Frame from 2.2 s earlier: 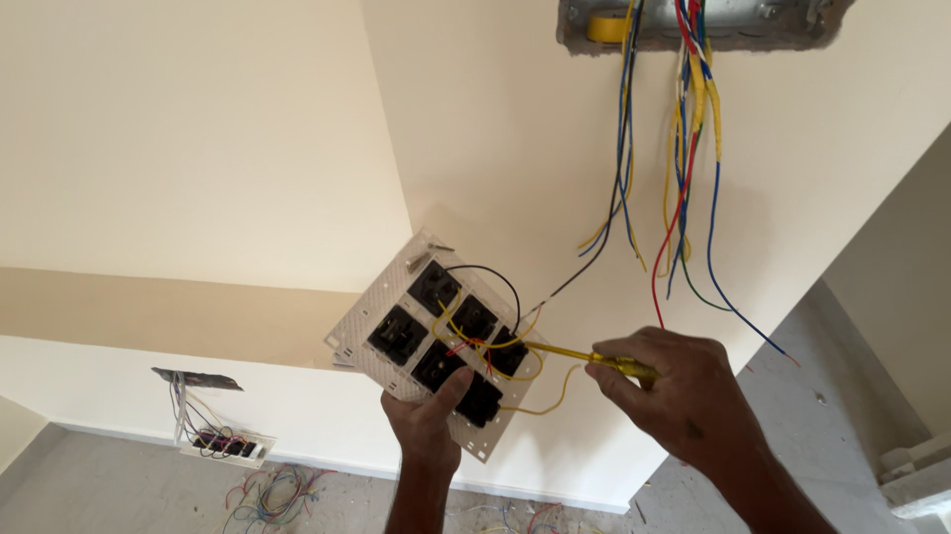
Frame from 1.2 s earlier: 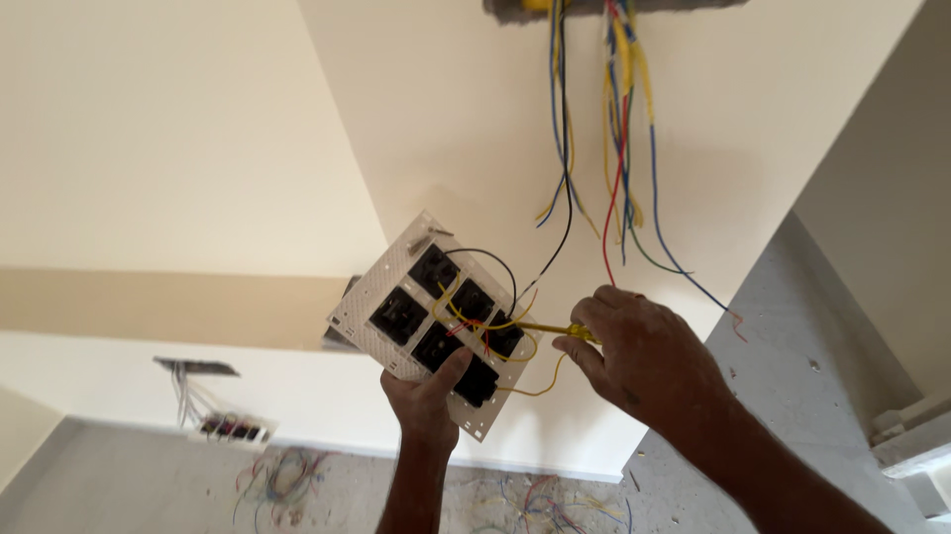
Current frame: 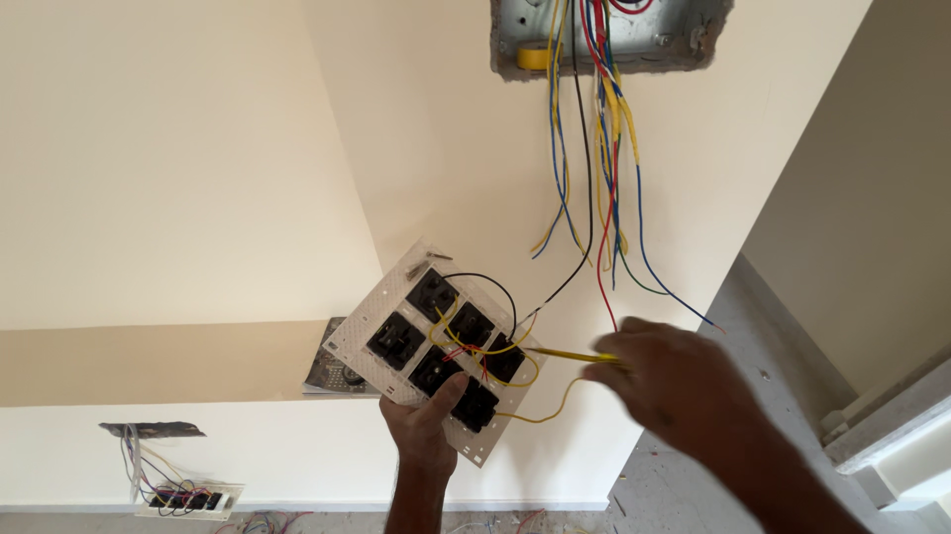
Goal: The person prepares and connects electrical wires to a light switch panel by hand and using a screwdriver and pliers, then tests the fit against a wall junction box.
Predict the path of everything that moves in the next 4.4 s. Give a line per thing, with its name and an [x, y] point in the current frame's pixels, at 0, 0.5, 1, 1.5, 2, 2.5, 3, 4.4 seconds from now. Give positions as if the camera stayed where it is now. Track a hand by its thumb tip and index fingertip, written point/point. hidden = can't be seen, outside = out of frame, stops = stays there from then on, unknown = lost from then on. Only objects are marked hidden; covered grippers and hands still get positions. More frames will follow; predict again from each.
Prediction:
white switch panel with black modules: [434, 353] [455, 364] [458, 372] [459, 368] [438, 351] [445, 349] [445, 348] [434, 348]
yellow tester screwdriver: [591, 357] [588, 322] [567, 316] [571, 323] [602, 376] [595, 364] [586, 371] [573, 373]
long black wire: [588, 171] [625, 176] [570, 174] [597, 175] [569, 162] stops
left hand: [461, 378]/[439, 349] [462, 397]/[452, 360] [472, 400]/[456, 365] [476, 397]/[458, 369] [461, 377]/[443, 355] [467, 377]/[442, 351] [471, 379]/[439, 346] [465, 381]/[443, 361]
right hand: [593, 373]/[607, 359] [545, 341]/[547, 345] [532, 349]/[537, 349] [538, 355]/[542, 354] [599, 396]/[614, 372] [600, 385]/[602, 359] [588, 392]/[589, 365] [560, 388]/[587, 369]

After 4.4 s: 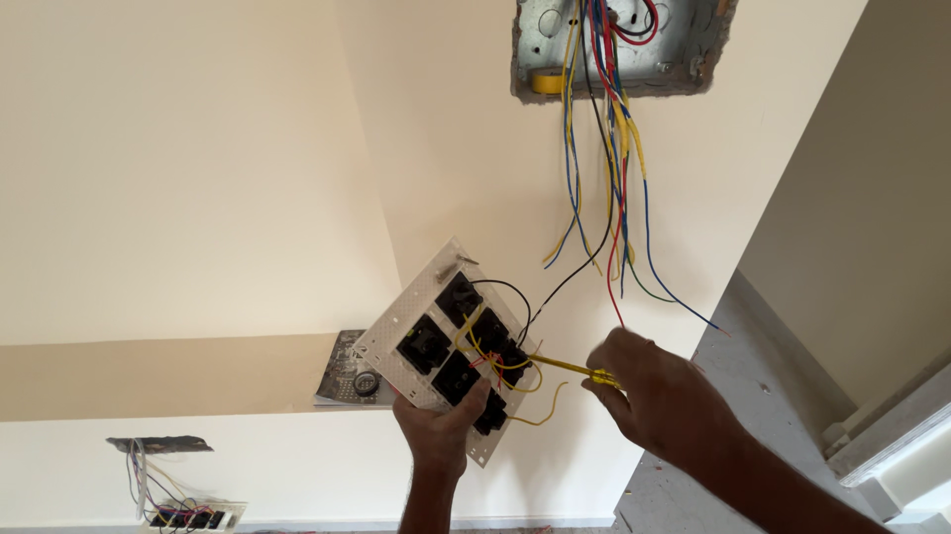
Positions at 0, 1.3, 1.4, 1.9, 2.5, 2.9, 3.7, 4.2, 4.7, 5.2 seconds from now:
white switch panel with black modules: [453, 353] [457, 348] [455, 348] [464, 354] [469, 358] [474, 364] [528, 386] [542, 381] [536, 371] [541, 363]
yellow tester screwdriver: [588, 372] [585, 376] [586, 374] [594, 381] [595, 389] [595, 394] [642, 401] [644, 439] [639, 411] [670, 363]
left hand: [483, 384]/[461, 365] [500, 397]/[481, 379] [497, 395]/[476, 376] [501, 400]/[483, 380] [507, 403]/[491, 385] [508, 409]/[494, 392] [530, 410]/[515, 395] [546, 406]/[539, 400] [545, 405]/[547, 403] [545, 398]/[551, 405]
right hand: [577, 385]/[602, 369] [597, 381]/[609, 390] [591, 380]/[603, 379] [594, 389]/[610, 393] [603, 393]/[620, 401] [599, 401]/[622, 413] [639, 410]/[645, 409] [654, 451]/[652, 454] [649, 442]/[642, 432] [629, 380]/[644, 369]

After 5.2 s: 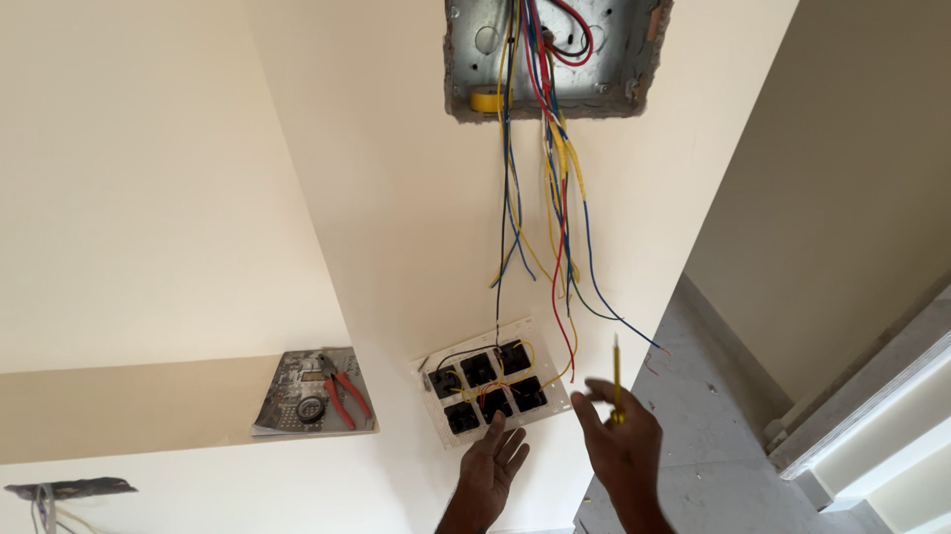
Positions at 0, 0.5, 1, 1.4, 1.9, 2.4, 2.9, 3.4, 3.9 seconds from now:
white switch panel with black modules: [490, 386] [495, 362] stops
yellow tester screwdriver: [617, 383] [585, 372] [539, 445] [587, 467] [621, 458] [587, 421] [534, 470] [548, 470] [561, 478]
long red wire: [565, 224] [564, 223] [540, 235] [544, 237] [556, 245] [524, 246] [517, 244] stops
left hand: [497, 419]/[504, 425] [494, 426]/[503, 421] [537, 394]/[540, 396] [568, 412]/[561, 402] [575, 412]/[567, 400] [533, 412]/[525, 405] [525, 413]/[518, 407] [526, 410]/[518, 409] [517, 412]/[509, 408]
right hand: [576, 401]/[592, 388] [561, 381]/[569, 379] [546, 431]/[552, 415] [571, 434]/[577, 429] [584, 434]/[594, 423] [554, 430]/[539, 449] [534, 435]/[541, 431] [533, 449]/[547, 423] [532, 444]/[534, 434]

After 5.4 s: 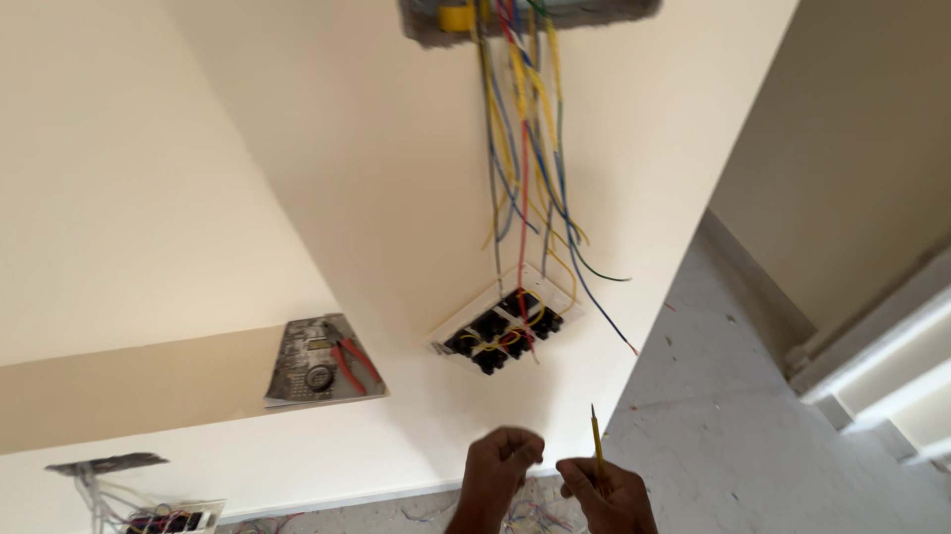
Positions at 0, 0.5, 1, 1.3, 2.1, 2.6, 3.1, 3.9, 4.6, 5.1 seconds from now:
yellow tester screwdriver: [599, 451] [719, 505] outside outside outside outside outside outside outside hidden
left hand: [539, 442]/[540, 444] [681, 493]/[683, 497] outside outside outside outside outside outside outside unknown
right hand: [569, 466]/[567, 472] [695, 517]/[688, 514] outside outside outside outside outside outside outside unknown

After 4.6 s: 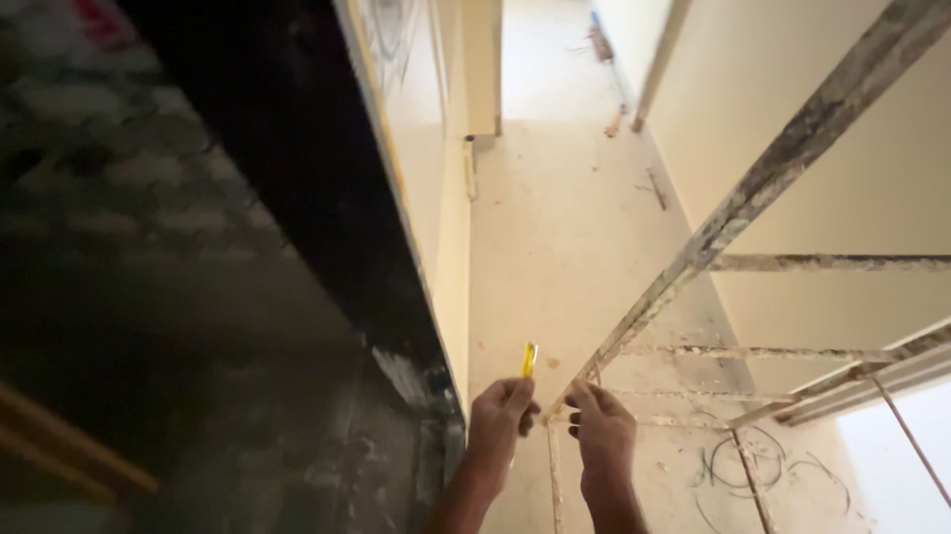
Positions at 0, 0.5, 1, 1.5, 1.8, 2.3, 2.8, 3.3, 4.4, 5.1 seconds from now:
yellow tester screwdriver: [526, 381] [564, 175] [528, 144] [575, 92] [600, 33] outside outside outside outside outside
left hand: [528, 383]/[534, 391] [562, 182]/[567, 191] [537, 140]/[537, 148] [579, 85]/[583, 93] [598, 37]/[599, 44] outside outside outside outside outside
right hand: [579, 385]/[572, 384] [564, 173]/[566, 183] [622, 130]/[637, 144] [633, 71]/[629, 88] [597, 20]/[591, 33] outside outside outside outside outside

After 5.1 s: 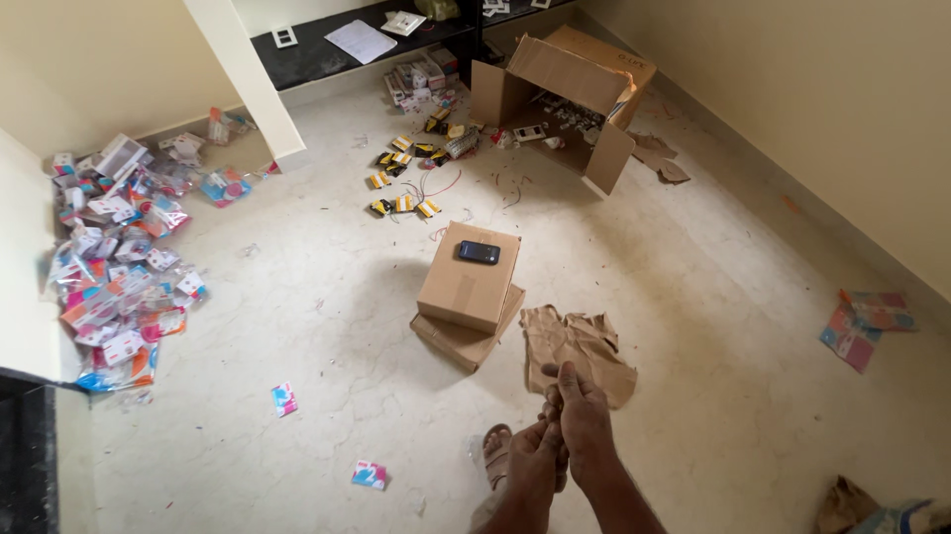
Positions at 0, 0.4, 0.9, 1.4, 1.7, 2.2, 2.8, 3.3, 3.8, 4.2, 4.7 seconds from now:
yellow tester screwdriver: [560, 420] hidden hidden hidden hidden hidden [546, 242] [553, 250] [477, 333] outside outside
left hand: [556, 419]/[567, 442] [586, 310]/[601, 325] [588, 262]/[606, 275] [587, 248]/[605, 259] [588, 252]/[606, 263] [581, 260]/[595, 273] [545, 250]/[561, 260] [559, 262]/[575, 271] [491, 352]/[509, 363] outside outside
right hand: [569, 364]/[544, 372] [594, 257]/[572, 269] [586, 215]/[565, 229] [583, 207]/[563, 223] [586, 206]/[566, 223] [579, 210]/[560, 229] [553, 241]/[542, 254] [546, 232]/[532, 251] [464, 326]/[456, 342] [317, 529]/outside outside

